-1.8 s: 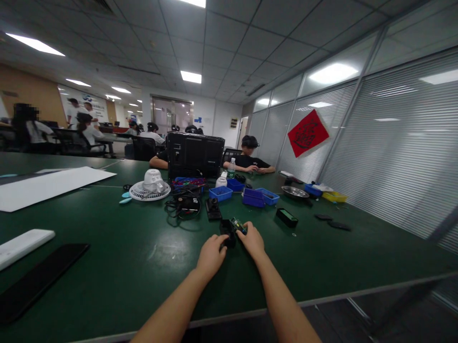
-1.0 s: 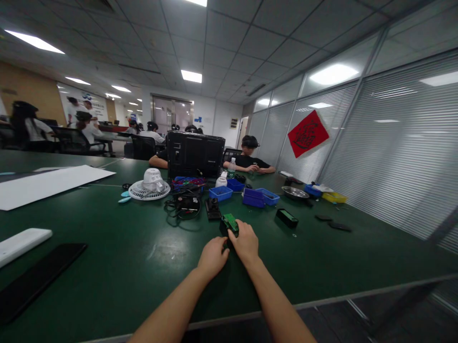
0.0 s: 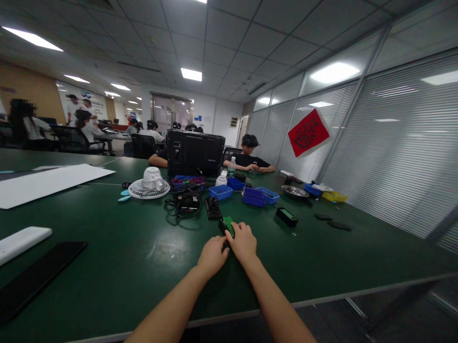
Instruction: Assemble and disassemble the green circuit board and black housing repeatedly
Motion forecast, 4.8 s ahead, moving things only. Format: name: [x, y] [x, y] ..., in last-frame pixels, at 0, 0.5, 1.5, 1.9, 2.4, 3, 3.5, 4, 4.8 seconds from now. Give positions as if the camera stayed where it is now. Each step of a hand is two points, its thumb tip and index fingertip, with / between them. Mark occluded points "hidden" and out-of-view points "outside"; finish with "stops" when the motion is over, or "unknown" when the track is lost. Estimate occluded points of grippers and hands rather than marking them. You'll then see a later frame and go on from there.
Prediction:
green circuit board: [229, 225] [229, 224] [227, 226] [218, 229] [214, 229] [201, 230] [147, 230] [130, 229] [169, 237]
black plastic housing: [225, 230] [225, 228] [225, 231] [217, 232] [214, 232] [203, 233] [149, 233] [132, 232] [170, 239]
left hand: [227, 249]/[230, 242] [226, 248]/[230, 240] [222, 241]/[221, 230] [222, 241]/[211, 226] [219, 239]/[210, 227] [199, 241]/[195, 232] [148, 238]/[138, 226] [137, 236]/[113, 234] [175, 247]/[162, 244]
right hand: [228, 232]/[231, 224] [231, 229]/[231, 224] [231, 228]/[229, 226] [227, 227]/[222, 230] [222, 232]/[218, 238] stops

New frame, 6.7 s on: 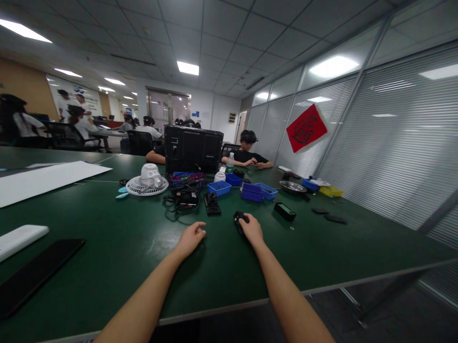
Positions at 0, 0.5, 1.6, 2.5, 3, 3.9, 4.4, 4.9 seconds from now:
green circuit board: [242, 220] hidden hidden [249, 222] [242, 221] [233, 209] [230, 216] [231, 217]
black plastic housing: [240, 222] hidden [235, 218] [229, 223] stops

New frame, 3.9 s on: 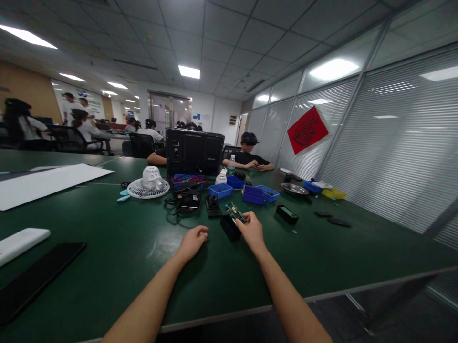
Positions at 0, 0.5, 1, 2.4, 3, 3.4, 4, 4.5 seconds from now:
green circuit board: [235, 212] [231, 219] [232, 220] [227, 227] [209, 229] [199, 231] [152, 228] [138, 228]
black plastic housing: [230, 228] [230, 228] [230, 228] [226, 230] [210, 232] [201, 235] [153, 232] [138, 232]
left hand: [205, 235]/[208, 231] [206, 234]/[209, 232] [206, 235]/[208, 231] [206, 235]/[208, 231] [208, 241]/[208, 228] [195, 245]/[196, 232] [153, 238]/[148, 228] [147, 236]/[131, 227]
right hand: [238, 219]/[243, 218] [234, 226]/[236, 222] [234, 227]/[236, 223] [226, 236]/[230, 227] [224, 238]/[219, 224] [229, 235]/[224, 227] [231, 232]/[226, 231] [230, 233]/[225, 232]

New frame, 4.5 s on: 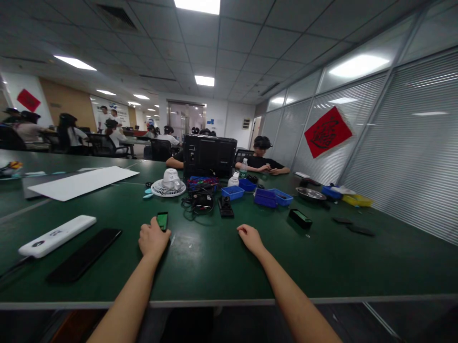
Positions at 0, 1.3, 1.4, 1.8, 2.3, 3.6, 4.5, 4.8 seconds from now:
green circuit board: [162, 221] [237, 225] [243, 223] hidden hidden [265, 227] [265, 227] [260, 222]
black plastic housing: [162, 223] [233, 229] [239, 227] [255, 226] [256, 226] [246, 221] [233, 229] [233, 229]
left hand: [168, 228]/[155, 219] [218, 232]/[219, 227] stops
right hand: [241, 231]/[237, 231] [236, 233]/[238, 225] [242, 229]/[245, 224] [256, 225]/[260, 225] [258, 224]/[261, 222] [249, 226]/[249, 215] [273, 218]/[272, 217] [265, 224]/[268, 230]

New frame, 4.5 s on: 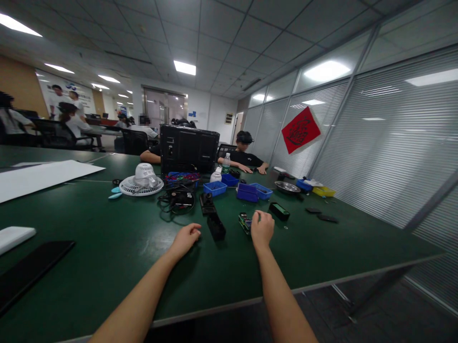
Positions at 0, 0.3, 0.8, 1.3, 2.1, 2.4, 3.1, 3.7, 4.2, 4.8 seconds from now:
green circuit board: [245, 223] [243, 219] [236, 221] [230, 222] [214, 213] [214, 214] [214, 218] [213, 221] [211, 224] [196, 227]
black plastic housing: [216, 227] [216, 227] [216, 227] [216, 227] [216, 227] [216, 227] [214, 225] [213, 226] [212, 228] [198, 230]
left hand: [200, 233]/[202, 229] [200, 233]/[202, 228] [200, 233]/[202, 229] [200, 233]/[202, 228] [199, 232]/[203, 227] [199, 232]/[203, 227] [199, 232]/[203, 227] [199, 232]/[202, 227] [200, 230]/[201, 225] [201, 236]/[195, 220]
right hand: [256, 214]/[254, 212] [248, 219]/[250, 225] [240, 221]/[245, 227] [232, 225]/[235, 219] [217, 217]/[219, 212] [217, 219]/[220, 215] [216, 221]/[219, 216] [213, 225]/[218, 221] [217, 220]/[214, 222] [206, 223]/[201, 224]

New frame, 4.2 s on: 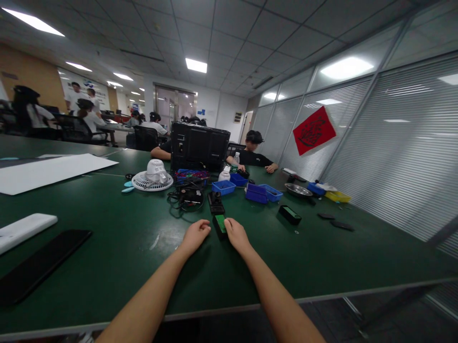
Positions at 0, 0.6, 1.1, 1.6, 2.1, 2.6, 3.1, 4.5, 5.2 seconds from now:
green circuit board: [221, 224] [206, 225] [189, 224] [135, 220] [142, 222] [194, 227] [220, 227] hidden hidden
black plastic housing: [220, 228] [206, 228] [190, 227] [137, 221] [145, 223] [194, 228] [220, 231] [243, 220] [255, 220]
left hand: [209, 228]/[210, 224] [210, 234]/[204, 218] [189, 235]/[186, 218] [142, 226]/[125, 212] [148, 226]/[130, 213] [198, 236]/[185, 220] [216, 225]/[218, 227] [211, 228]/[211, 228] [211, 228]/[211, 228]
right hand: [226, 220]/[223, 221] [216, 223]/[210, 222] [220, 222]/[218, 226] [219, 224]/[217, 226] [219, 224]/[217, 226] [218, 225]/[217, 227] [222, 220]/[223, 213] [243, 222]/[249, 217] [253, 220]/[261, 225]

